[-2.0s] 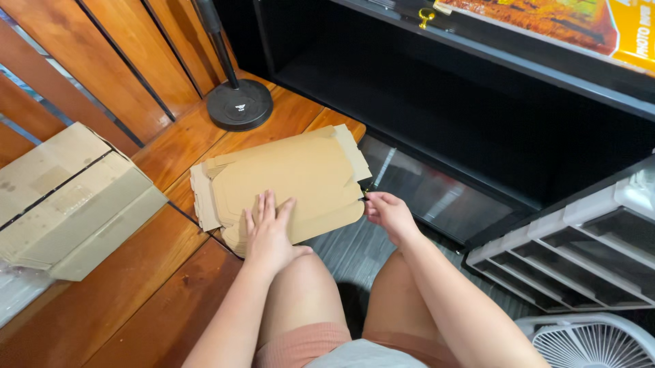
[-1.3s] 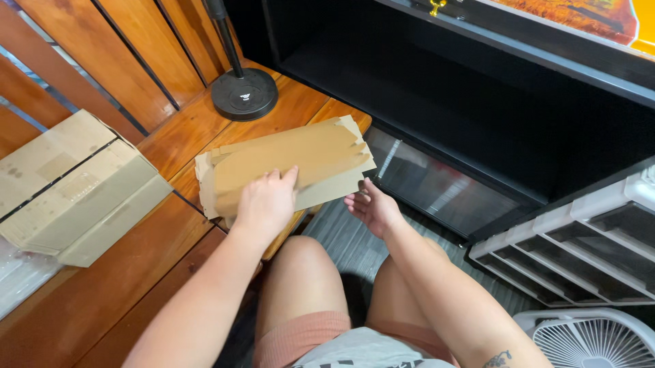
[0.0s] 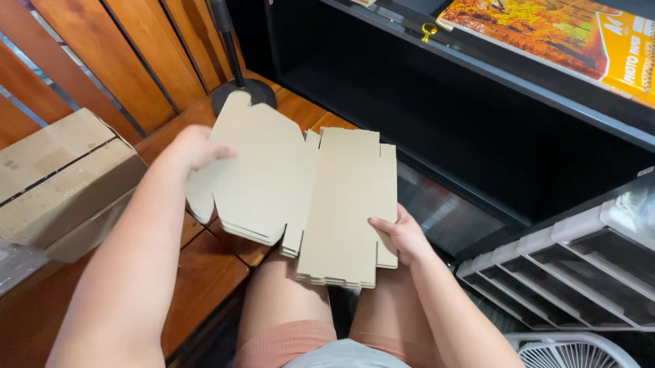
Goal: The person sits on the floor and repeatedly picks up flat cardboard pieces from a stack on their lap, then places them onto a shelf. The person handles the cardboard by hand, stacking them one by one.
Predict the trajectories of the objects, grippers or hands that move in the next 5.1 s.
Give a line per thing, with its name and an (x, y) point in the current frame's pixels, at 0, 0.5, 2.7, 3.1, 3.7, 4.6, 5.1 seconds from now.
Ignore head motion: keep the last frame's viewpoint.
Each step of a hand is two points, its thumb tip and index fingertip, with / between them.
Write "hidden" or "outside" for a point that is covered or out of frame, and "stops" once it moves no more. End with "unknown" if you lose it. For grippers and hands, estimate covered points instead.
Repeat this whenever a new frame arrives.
flat cardboard box blank: (302, 189) (298, 202) (290, 192) (290, 193) (290, 195) (280, 179) (282, 178)
stack of cardboard box blanks: (302, 196) (292, 201) (281, 196) (283, 198) (271, 202) (252, 182) (265, 183)
left hand: (237, 155)/(222, 148) (215, 204)/(195, 195) (218, 209)/(191, 200) (218, 210)/(191, 199) (215, 213)/(191, 201) (205, 204)/(182, 193) (201, 204)/(179, 195)
right hand: (366, 219)/(377, 201) (372, 216)/(389, 187) unknown

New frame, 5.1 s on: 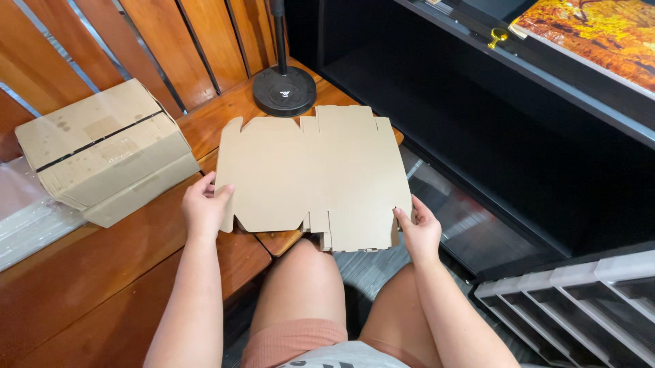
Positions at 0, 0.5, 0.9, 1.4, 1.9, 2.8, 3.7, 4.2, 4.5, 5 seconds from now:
flat cardboard box blank: (315, 174) (315, 173) (315, 168) (353, 160) (369, 174) (356, 154) (371, 160) (498, 136) (651, 55) outside
left hand: (233, 189)/(213, 177) (224, 181)/(213, 178) (207, 147)/(224, 144) (340, 160)/(341, 148) (336, 178)/(325, 174) (355, 173)/(331, 160) (301, 161)/(287, 140) (363, 150)/(362, 135) (500, 53)/(492, 43) outside
right hand: (396, 211)/(413, 197) (393, 212)/(414, 195) (391, 214)/(412, 196) (392, 214)/(413, 195) (397, 213)/(411, 194) (403, 209)/(404, 204) (431, 225)/(453, 209) (631, 257)/(653, 225) outside outside

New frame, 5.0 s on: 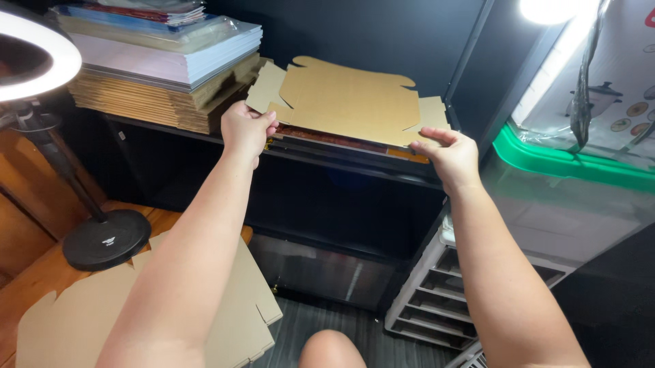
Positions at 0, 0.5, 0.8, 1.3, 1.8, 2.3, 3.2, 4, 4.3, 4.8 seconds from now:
flat cardboard box blank: (348, 104) (355, 120) (354, 121) (354, 121) (356, 121) (343, 124) stops
flat cardboard box blank: (133, 296) (133, 296) (133, 296) (133, 296) (133, 296) (133, 296) (146, 320) stops
left hand: (271, 113)/(263, 108) (286, 129)/(287, 123) (291, 134)/(291, 127) (293, 134)/(294, 129) (291, 133)/(286, 121) (208, 270)/(187, 252) outside outside outside outside
right hand: (412, 144)/(426, 128) (410, 154)/(424, 142) (411, 154)/(418, 145) (406, 156)/(412, 147) (409, 156)/(419, 142) (356, 217)/(358, 212) (265, 303)/(274, 291) stops

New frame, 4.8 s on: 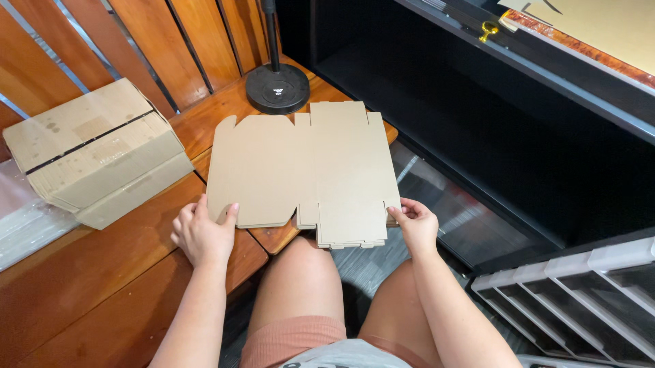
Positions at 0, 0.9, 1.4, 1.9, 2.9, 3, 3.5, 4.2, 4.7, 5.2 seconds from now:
flat cardboard box blank: (305, 171) (304, 173) (311, 167) (332, 167) (325, 169) (330, 168) (342, 170) (348, 171) (355, 170) (401, 151)
left hand: (235, 208)/(204, 198) (215, 204)/(197, 194) (207, 161)/(204, 157) (244, 193)/(229, 177) (299, 202)/(295, 193) (308, 203)/(303, 197) (343, 211)/(339, 203) (294, 179)/(282, 154) (297, 182)/(292, 165) (299, 192)/(291, 165)
right hand: (387, 209)/(398, 200) (394, 207)/(401, 198) (393, 209)/(398, 198) (419, 190)/(433, 172) (343, 231)/(350, 209) (350, 231)/(360, 211) (366, 223)/(383, 208) (388, 223)/(399, 204) (390, 224)/(407, 203) (437, 236)/(456, 202)

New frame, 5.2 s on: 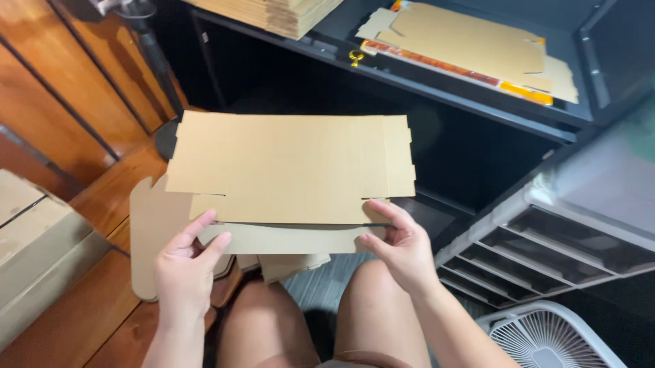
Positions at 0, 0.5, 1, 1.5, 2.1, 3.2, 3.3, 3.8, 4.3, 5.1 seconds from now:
flat cardboard box blank: (295, 176) (425, 57) (476, 13) (468, 27) (462, 41) (463, 42) (463, 41) (462, 41) stops
left hand: (227, 235)/(213, 211) (347, 101)/(338, 68) (411, 27)/(414, 1) (401, 37)/(406, 16) (398, 45)/(390, 20) (395, 44)/(391, 28) (396, 43)/(391, 28) (396, 40)/(392, 33) (396, 42)/(394, 42) (304, 145)/(303, 128)
right hand: (363, 237)/(371, 204) (516, 138)/(531, 101) (550, 70)/(566, 41) (531, 66)/(549, 42) (531, 76)/(543, 54) (527, 79)/(549, 57) (528, 79)/(549, 56) (527, 81)/(550, 56) (528, 81)/(550, 57) (467, 111)/(472, 101)

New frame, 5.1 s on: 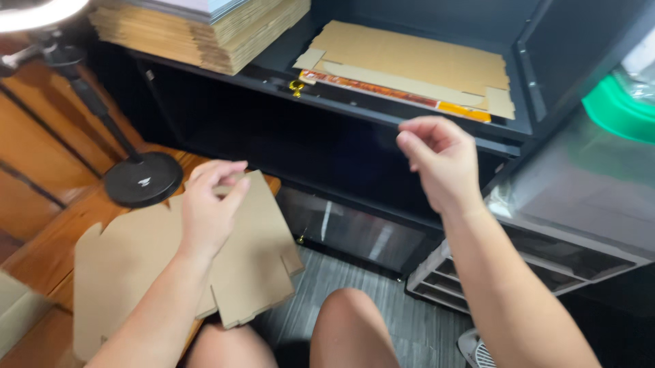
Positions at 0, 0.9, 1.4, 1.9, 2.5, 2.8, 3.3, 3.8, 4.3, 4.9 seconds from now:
left hand: (242, 180)/(239, 163) (100, 347)/(69, 344) (106, 347)/(67, 347) (102, 348)/(65, 348) (97, 349)/(62, 348) (101, 348)/(62, 346) (101, 349)/(63, 345) (84, 340)/(67, 337) (102, 328)/(87, 327) (87, 330)/(85, 331)
right hand: (399, 134)/(404, 124) (285, 254)/(293, 246) (283, 260)/(295, 245) (284, 259)/(295, 246) (287, 258)/(295, 244) (283, 258)/(293, 242) (293, 254)/(298, 239) (304, 247)/(303, 233) (297, 251)/(307, 230) (292, 254)/(307, 227)

